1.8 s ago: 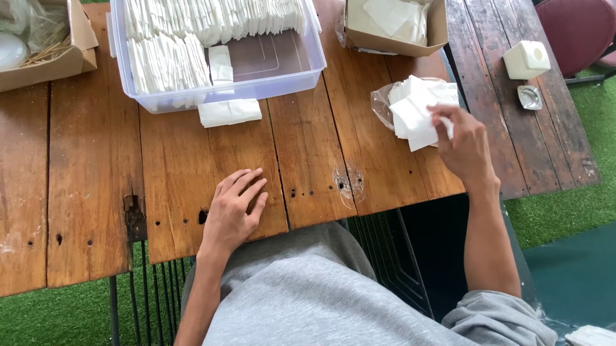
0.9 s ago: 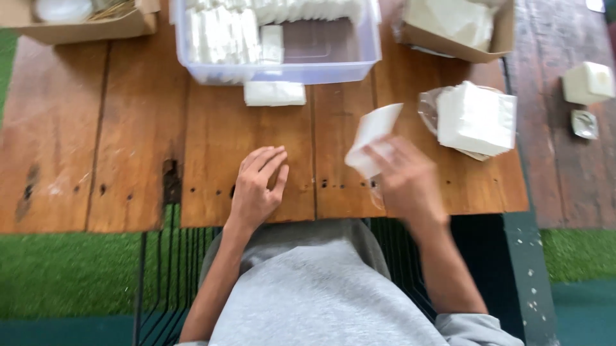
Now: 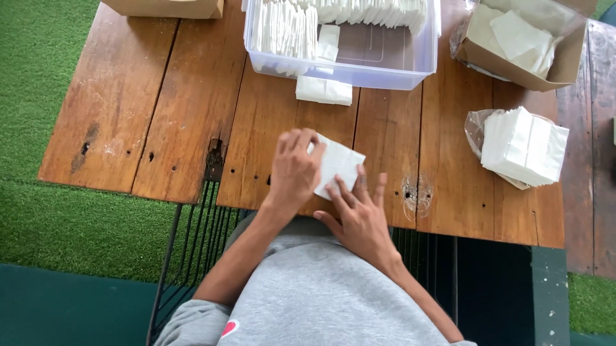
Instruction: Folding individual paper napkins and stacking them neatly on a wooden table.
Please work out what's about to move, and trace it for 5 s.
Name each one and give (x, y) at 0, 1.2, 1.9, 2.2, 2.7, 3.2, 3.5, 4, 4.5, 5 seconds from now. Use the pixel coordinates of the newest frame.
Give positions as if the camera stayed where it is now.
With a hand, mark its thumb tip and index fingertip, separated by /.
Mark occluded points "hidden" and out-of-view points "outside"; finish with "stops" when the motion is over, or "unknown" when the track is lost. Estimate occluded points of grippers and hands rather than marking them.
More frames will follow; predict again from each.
white paper napkin: (330, 167) (299, 150) stops
left hand: (314, 155)/(319, 148) (326, 152)/(317, 126) (329, 164)/(321, 126) (329, 165)/(321, 125) (329, 174)/(322, 123) (329, 167)/(322, 123) stops
right hand: (311, 214)/(327, 185) (317, 183)/(327, 169) (343, 171)/(340, 164) (342, 165)/(337, 157) (322, 167)/(323, 140) (321, 184)/(330, 157) (319, 188)/(331, 160) (332, 175)/(346, 181) (329, 148)/(341, 147) (327, 136)/(337, 141)

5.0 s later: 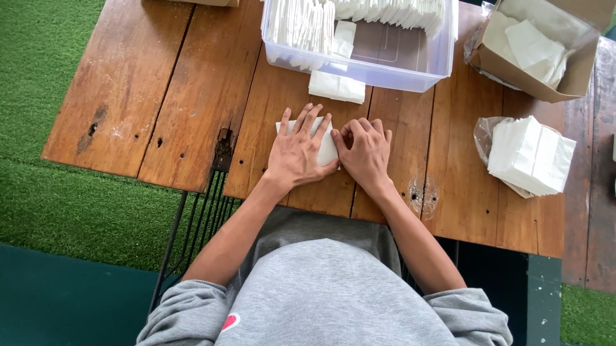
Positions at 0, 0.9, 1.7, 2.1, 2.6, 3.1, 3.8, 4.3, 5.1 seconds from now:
white paper napkin: (307, 148) (307, 147) (307, 147) (308, 147) (309, 146) (308, 147) (320, 135) (313, 135) (363, 156)
left hand: (339, 162)/(329, 117) (338, 164)/(329, 116) (335, 155)/(334, 114) (340, 164)/(330, 122) (344, 180)/(330, 122) (345, 181)/(330, 122) (276, 109)/(289, 100) (268, 106)/(284, 100) (271, 106)/(288, 101)
right hand: (335, 134)/(346, 139) (336, 120)/(342, 122) (357, 151)/(344, 145) (354, 157)/(342, 153) (352, 170)/(348, 165) (357, 181)/(352, 181) (340, 124)/(347, 118) (324, 139)/(347, 128) (376, 162)/(389, 152)

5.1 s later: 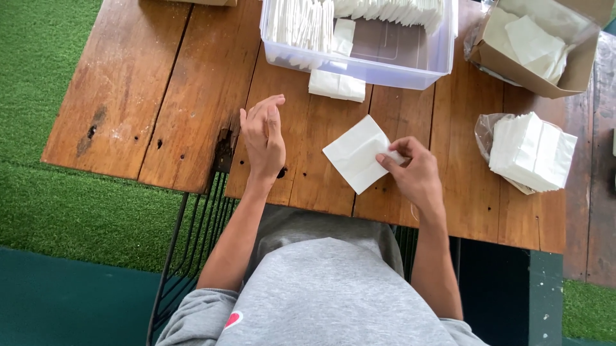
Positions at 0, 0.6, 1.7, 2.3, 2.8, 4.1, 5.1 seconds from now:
white paper napkin: (364, 155) (319, 155) (328, 141) (328, 133) (303, 150) (308, 156) (308, 156)
left hand: (271, 105)/(288, 100) (281, 108)/(293, 100) (307, 160)/(306, 150) (313, 161)/(312, 155) (331, 172)/(333, 155) (326, 178)/(334, 144) (327, 177)/(333, 144)
right hand: (377, 160)/(390, 150) (319, 185)/(318, 173) (319, 203)/(333, 170) (321, 185)/(329, 154) (352, 143)/(354, 129) (335, 152)/(350, 152) (345, 154)/(342, 156)

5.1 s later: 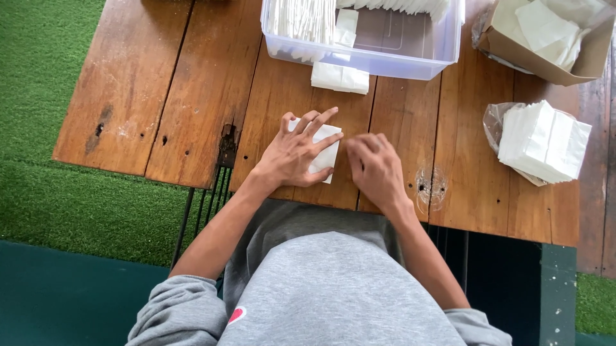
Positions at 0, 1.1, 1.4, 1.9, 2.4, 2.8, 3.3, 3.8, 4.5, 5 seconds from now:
white paper napkin: (311, 151) (310, 150) (322, 144) (342, 141) (340, 143) (338, 149) (332, 154) (331, 153) (330, 152) (319, 157)
left hand: (331, 171)/(337, 138) (336, 162)/(333, 133) (321, 137)/(313, 134) (317, 164)/(315, 157) (318, 171)/(317, 163) (314, 164)/(312, 164) (312, 165)/(311, 166) (310, 160)/(305, 164) (308, 160)/(316, 155) (321, 171)/(332, 164)
right hand: (348, 148)/(346, 150) (328, 205)/(327, 178) (347, 170)/(350, 152) (341, 172)/(341, 164) (344, 163)/(344, 161) (339, 174)/(343, 159) (345, 165)/(346, 165) (347, 166)/(353, 163) (350, 159)/(352, 151) (342, 137)/(353, 120)

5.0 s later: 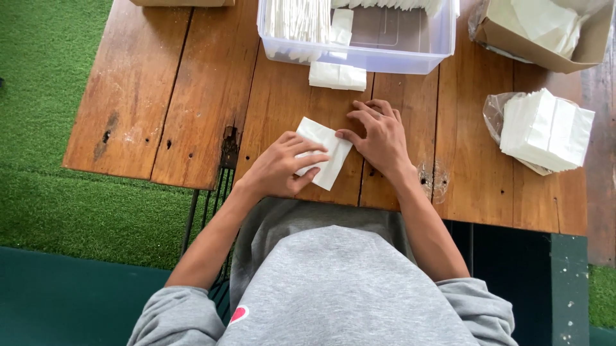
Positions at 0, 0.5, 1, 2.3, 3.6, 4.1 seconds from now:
left hand: (319, 167)/(329, 159) (323, 147)/(327, 138) (321, 158)/(325, 137) (330, 160)/(332, 127) stops
right hand: (339, 132)/(350, 115) (328, 166)/(328, 157) (320, 175)/(321, 168) (336, 140)/(347, 139) (341, 114)/(342, 114) (347, 145)/(342, 149)

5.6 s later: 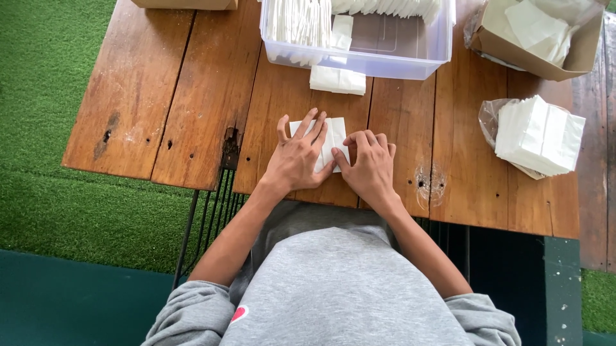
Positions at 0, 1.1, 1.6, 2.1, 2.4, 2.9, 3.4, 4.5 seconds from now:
left hand: (334, 161)/(325, 125) (334, 151)/(328, 122) (337, 168)/(333, 131) (337, 168)/(334, 131) (336, 168)/(333, 130) (339, 182)/(334, 131) (339, 166)/(335, 128) (321, 133)/(319, 99)
right hand: (336, 152)/(348, 147) (339, 117)/(343, 116) (351, 147)/(339, 146) (351, 157)/(345, 160) (347, 162)/(348, 165) (349, 175)/(349, 180) (339, 146)/(352, 124) (321, 195)/(329, 144)

